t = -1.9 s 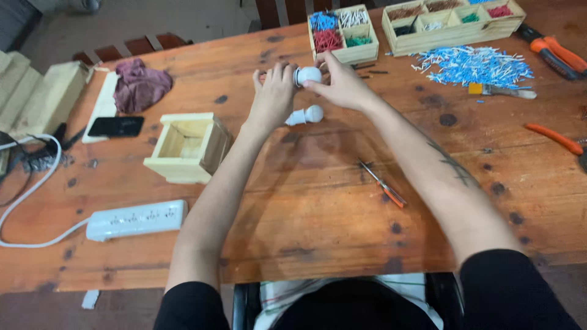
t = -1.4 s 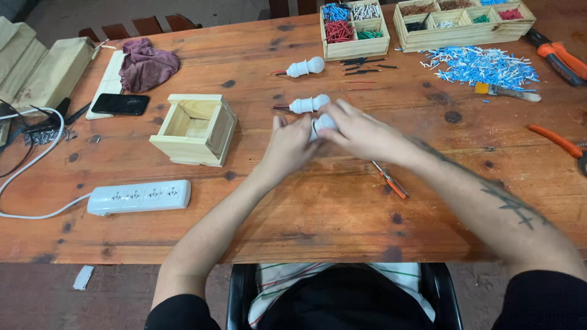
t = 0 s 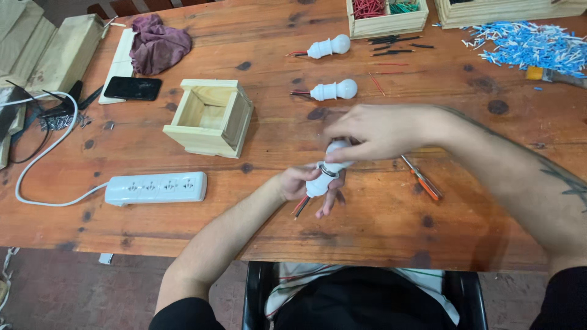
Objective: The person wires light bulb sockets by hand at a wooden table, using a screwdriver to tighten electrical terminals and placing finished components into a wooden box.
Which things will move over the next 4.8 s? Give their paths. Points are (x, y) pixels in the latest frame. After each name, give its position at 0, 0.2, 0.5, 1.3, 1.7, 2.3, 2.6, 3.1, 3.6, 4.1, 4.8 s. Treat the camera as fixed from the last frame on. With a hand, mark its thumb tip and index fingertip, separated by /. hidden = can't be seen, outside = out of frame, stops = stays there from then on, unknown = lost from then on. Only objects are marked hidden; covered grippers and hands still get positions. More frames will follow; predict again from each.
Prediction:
white light bulb: (338, 154) (332, 152) (313, 158) (233, 101) hidden hidden hidden (204, 100) (220, 99) stops
white socket base cap: (315, 188) (309, 188) (293, 192) (323, 166) (341, 166) (357, 168) (348, 165) (341, 160) (327, 157) (336, 174) (348, 197)
white plastic socket ring: (326, 174) (321, 173) (303, 179) (325, 148) hidden hidden hidden hidden hidden hidden hidden
white plastic socket ring: (321, 181) (315, 179) (299, 185) (324, 156) hidden hidden hidden hidden hidden hidden hidden
short red wire: (299, 205) (294, 207) (277, 209) (322, 189) (345, 184) (357, 189) (344, 189) (337, 182) hidden hidden hidden
short black wire: (303, 207) (297, 208) (280, 210) (333, 187) (352, 178) (362, 185) (349, 185) (342, 180) hidden hidden hidden
left hand: (317, 169)/(337, 184) (306, 168)/(323, 186) (287, 167)/(305, 190) (324, 154)/(340, 150) (330, 144)/(350, 139) (352, 157)/(363, 145) (348, 154)/(359, 140) (342, 153)/(353, 146) (348, 159)/(349, 155) (371, 184)/(376, 185) (359, 205)/(357, 223)
right hand: (326, 160)/(338, 160) (343, 166)/(313, 151) (329, 188)/(297, 163) (234, 117)/(243, 100) (204, 106)/(209, 104) (210, 102)/(209, 104) (215, 105)/(209, 99) (213, 104)/(193, 87) (273, 122)/(305, 106) (354, 153)/(376, 149) (362, 213)/(372, 207)

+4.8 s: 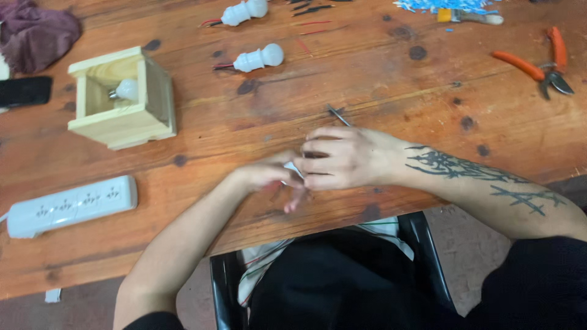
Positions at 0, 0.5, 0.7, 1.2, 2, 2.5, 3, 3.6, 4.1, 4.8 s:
white socket base cap: (292, 171) (281, 176) (288, 156) (266, 123) (279, 144) hidden hidden (277, 136) (283, 149) (285, 147)
white plastic socket ring: hidden (303, 136) (382, 37) (423, 55) (425, 64) stops
white plastic socket ring: hidden (288, 170) (291, 146) (266, 115) (281, 138) (296, 130) (288, 129) (277, 128) (281, 143) (286, 142)
metal socket core: hidden (292, 161) (293, 139) (266, 108) (282, 132) hidden hidden (284, 123) (288, 129) (295, 139)
short red wire: hidden (259, 194) (280, 184) (279, 176) (277, 166) hidden hidden hidden hidden hidden
short black wire: hidden (260, 198) (288, 182) (280, 150) hidden hidden hidden hidden hidden hidden
left hand: (304, 177)/(305, 195) (279, 164)/(285, 188) (290, 146)/(302, 158) (271, 118)/(279, 124) (289, 142)/(298, 142) (310, 147)/(301, 131) (301, 163)/(305, 158) (299, 144)/(287, 127) (303, 164)/(308, 133) (310, 165)/(307, 158)
right hand: (304, 185)/(312, 177) (310, 143)/(308, 151) (373, 48)/(377, 20) (409, 68)/(413, 50) (417, 75)/(423, 46) (283, 136)/(285, 110) (264, 135)/(274, 132) (269, 134)/(287, 113) (298, 140)/(264, 142) (277, 159)/(295, 136)

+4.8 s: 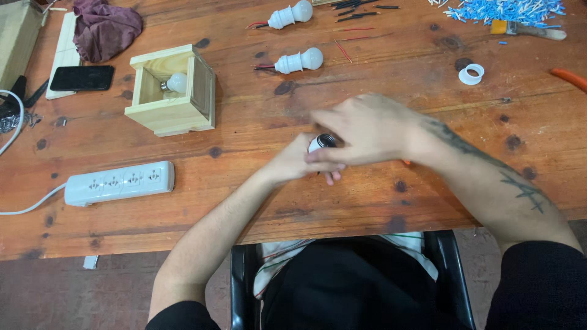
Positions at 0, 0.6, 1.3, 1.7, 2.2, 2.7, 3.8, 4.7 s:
white socket base cap: (316, 148) (316, 168) (320, 163) (324, 165) (325, 161) (329, 158) (424, 79) (433, 76)
white plastic socket ring: (318, 143) (318, 161) (440, 47) (451, 72) stops
metal socket core: (327, 141) (326, 155) (324, 156) (330, 158) (329, 154) (337, 152) outside (356, 85)
short red wire: hidden hidden (313, 184) (318, 186) (318, 185) hidden hidden (353, 53)
short black wire: hidden (314, 191) (322, 189) (327, 188) (327, 185) hidden hidden (348, 53)
left hand: (339, 169)/(337, 161) (327, 188)/(338, 180) (339, 180)/(332, 172) (343, 182)/(338, 175) (344, 179)/(340, 172) (352, 172)/(348, 166) (436, 90)/(418, 74) (363, 98)/(360, 70)
right hand: (308, 159)/(327, 138) (331, 165)/(310, 170) (451, 55)/(443, 48) (450, 83)/(445, 73) (449, 83)/(448, 67) (350, 158)/(338, 135) outside (364, 81)/(356, 84)

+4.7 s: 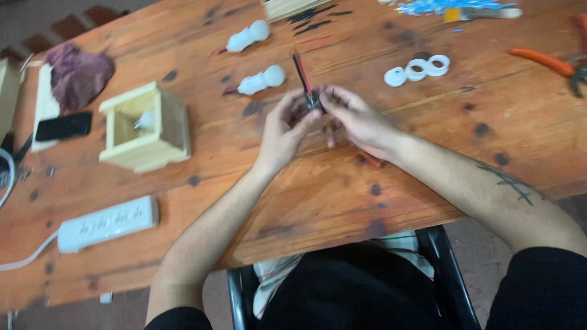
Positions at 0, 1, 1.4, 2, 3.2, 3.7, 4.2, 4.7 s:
metal socket core: (313, 101) (275, 147) (279, 151) (278, 149) (213, 128) (219, 132) (231, 135) (237, 137)
short red wire: (304, 72) (259, 134) (258, 140) (261, 128) (230, 135) (250, 134) (295, 77) (297, 64)
short black wire: (299, 72) (269, 135) (278, 137) (275, 135) (189, 117) (199, 119) (213, 118) (223, 120)
orange-handled screwdriver: (369, 157) (301, 148) (310, 151) (310, 143) (334, 131) stops
left hand: (322, 112)/(314, 86) (291, 155)/(273, 142) (293, 158)/(276, 146) (291, 158)/(274, 145) (225, 127)/(214, 125) (232, 131)/(221, 128) (244, 135)/(233, 134) (249, 137)/(235, 144)
right hand: (318, 97)/(313, 100) (308, 144)/(307, 146) (312, 136)/(324, 159) (320, 153)/(313, 136) (248, 142)/(247, 137) (267, 132)/(268, 124) (306, 76)/(313, 74) (306, 63)/(305, 49)

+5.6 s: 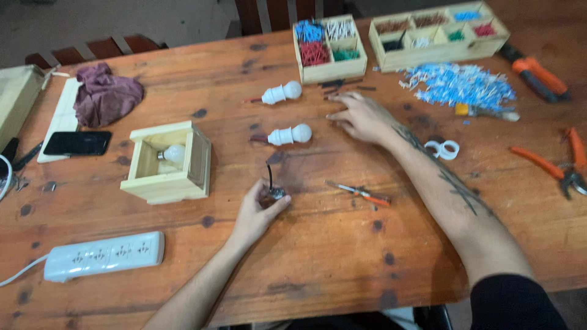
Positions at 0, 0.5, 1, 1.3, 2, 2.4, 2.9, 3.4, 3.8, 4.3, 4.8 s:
metal socket core: (276, 192) (276, 185) (288, 185) (294, 192) (297, 199) (298, 200) (299, 201) (298, 200) (300, 201) (277, 198) (280, 197)
short black wire: (270, 175) (270, 160) (276, 167) (280, 171) (281, 171) (281, 172) (284, 174) (283, 173) (283, 172) (282, 170) (280, 168)
orange-handled screwdriver: (360, 192) (361, 199) (342, 194) (340, 202) (341, 206) (342, 207) (342, 206) (342, 208) (343, 207) (334, 192) (345, 196)
left hand: (289, 199)/(279, 191) (292, 183)/(291, 177) (293, 193)/(292, 174) (305, 199)/(292, 185) (312, 207)/(295, 196) (314, 209)/(295, 198) (313, 209)/(294, 197) (314, 209)/(293, 197) (313, 209)/(294, 197) (289, 206)/(275, 193) (294, 205)/(276, 193)
right hand: (338, 124)/(330, 120) (362, 208)/(368, 195) (349, 196)/(344, 186) (349, 202)/(347, 197) (350, 200)/(350, 204) (344, 210)/(342, 188) (348, 197)/(344, 199) (348, 199)/(345, 201) (347, 202)/(343, 198) (331, 191)/(337, 176) (302, 171)/(294, 163)

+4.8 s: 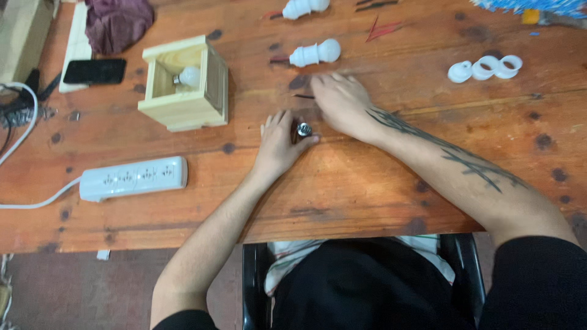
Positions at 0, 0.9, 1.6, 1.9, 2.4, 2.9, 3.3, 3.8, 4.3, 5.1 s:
metal socket core: (304, 129) (309, 130) (462, 100) (469, 96) (473, 93) stops
orange-handled screwdriver: (382, 120) (410, 127) (410, 127) (410, 127) (410, 127) (410, 127) (410, 127) (410, 127) (410, 127) hidden
white light bulb: (328, 50) (328, 50) (328, 50) (328, 50) (328, 53) (337, 92) (339, 119) (348, 129) (344, 133) (331, 131)
white wired bulb socket: (305, 56) (305, 56) (305, 56) (305, 56) (310, 57) (317, 102) (318, 134) (330, 154) (322, 164) (309, 158)
left hand: (319, 139)/(299, 126) (311, 138)/(308, 127) (460, 117)/(455, 91) (405, 97)/(405, 85) (322, 74)/(312, 46) (325, 115)/(314, 93) (329, 137)/(322, 136) (336, 146)/(340, 159) (317, 144)/(337, 169) (301, 131)/(316, 167)
right hand: (329, 101)/(320, 92) outside (469, 101)/(463, 93) (475, 100)/(476, 90) (484, 81)/(484, 71) (333, 95)/(340, 92) (343, 134)/(318, 113) (336, 141)/(358, 139) (344, 163)/(307, 121) (348, 134)/(338, 153)

